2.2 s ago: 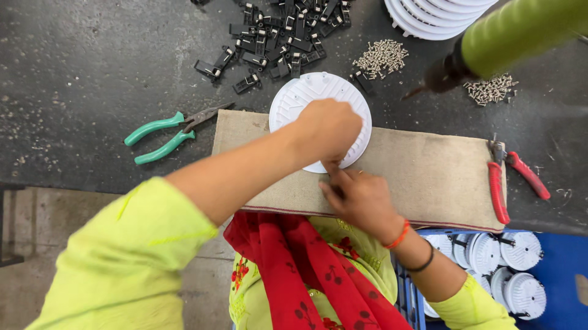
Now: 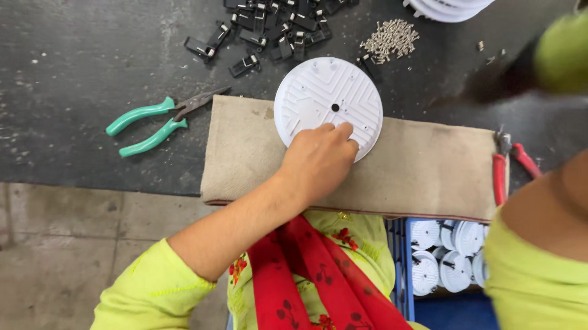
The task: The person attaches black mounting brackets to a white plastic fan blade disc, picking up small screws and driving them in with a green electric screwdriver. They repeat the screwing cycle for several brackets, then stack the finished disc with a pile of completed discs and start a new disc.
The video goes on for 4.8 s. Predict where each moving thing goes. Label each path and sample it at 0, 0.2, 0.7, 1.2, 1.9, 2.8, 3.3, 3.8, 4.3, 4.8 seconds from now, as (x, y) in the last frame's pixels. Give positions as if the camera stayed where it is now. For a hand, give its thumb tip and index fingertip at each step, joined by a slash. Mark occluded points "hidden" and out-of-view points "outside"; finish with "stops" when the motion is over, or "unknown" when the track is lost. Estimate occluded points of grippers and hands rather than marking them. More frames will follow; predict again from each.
white plastic disc: (329, 110) (329, 108) (330, 108) (330, 107) (330, 110) (337, 121) (337, 121) (337, 121) (332, 115) (332, 116)
green electric screwdriver: (547, 62) (497, 139) (488, 159) (488, 162) (504, 125) (567, 130) (573, 133) (587, 130) (566, 134) (571, 138)
black mounting bracket: hidden hidden hidden hidden (353, 148) (363, 162) stops
left hand: (343, 156)/(340, 159) (345, 158)/(342, 159) (346, 155)/(342, 157) (349, 155)/(345, 158) (348, 157)/(344, 157) (372, 37)/(374, 42) (367, 45)/(370, 50) (354, 42)/(361, 44) (347, 153)/(359, 143) (365, 166)/(369, 160)
right hand: (573, 90)/outside (524, 129)/(547, 95) (506, 159)/(528, 133) (483, 160)/(506, 133) (517, 119)/(529, 92) outside (584, 139)/(585, 111) (575, 140)/(579, 112) (541, 141)/(547, 116) (530, 150)/(538, 121)

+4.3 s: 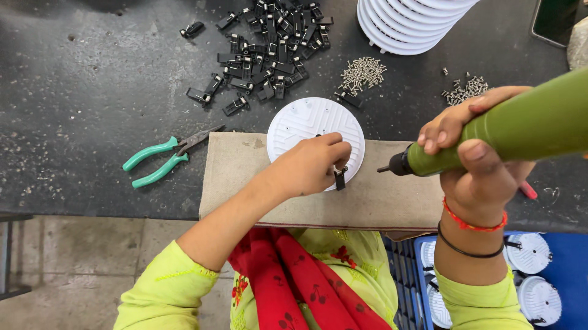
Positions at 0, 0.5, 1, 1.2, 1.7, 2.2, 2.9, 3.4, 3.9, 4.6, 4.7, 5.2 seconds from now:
white plastic disc: (316, 139) (316, 141) (315, 140) (315, 139) (314, 138) (310, 137) (318, 164) (325, 159) (324, 158) (314, 157) stops
green electric screwdriver: (496, 136) (499, 138) (468, 141) (460, 148) (442, 155) (443, 145) (510, 117) (484, 157) (461, 162) (453, 163) (453, 169) (442, 164)
black mounting bracket: (340, 178) (339, 178) (338, 179) (335, 176) (333, 175) (328, 175) (277, 164) (319, 115) (313, 117) stops
left hand: (330, 173)/(340, 162) (347, 182)/(350, 177) (335, 182)/(335, 175) (332, 187)/(329, 151) (336, 184)/(328, 155) (337, 183)/(329, 154) (297, 164)/(285, 151) (329, 114)/(326, 107) (319, 122)/(319, 113) (280, 98)/(271, 97) (277, 96)/(267, 96) (277, 111)/(268, 91)
right hand: (470, 143)/(478, 122) (461, 151)/(470, 127) (415, 149)/(431, 124) (421, 151)/(436, 125) (396, 150)/(419, 132) (375, 145)/(399, 129) (535, 106)/(535, 87) (451, 162)/(461, 138) (426, 165)/(434, 149) (430, 163)/(439, 150) (435, 169)/(444, 153) (396, 172)/(407, 157)

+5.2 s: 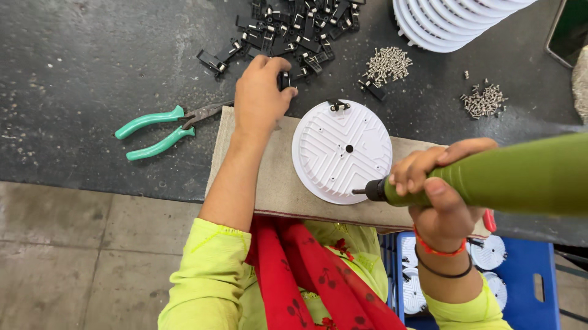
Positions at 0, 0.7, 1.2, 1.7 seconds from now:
green electric screwdriver: (487, 178) (587, 29) stops
black mounting bracket: (285, 81) (318, 165) (343, 184) (346, 204)
left hand: (293, 94)/(287, 70) (323, 175)/(320, 152) (334, 190)/(339, 177) (326, 213)/(335, 200)
right hand: (439, 180)/(448, 165) (342, 195)/(350, 179) (353, 191)/(354, 179) (357, 208)/(355, 201)

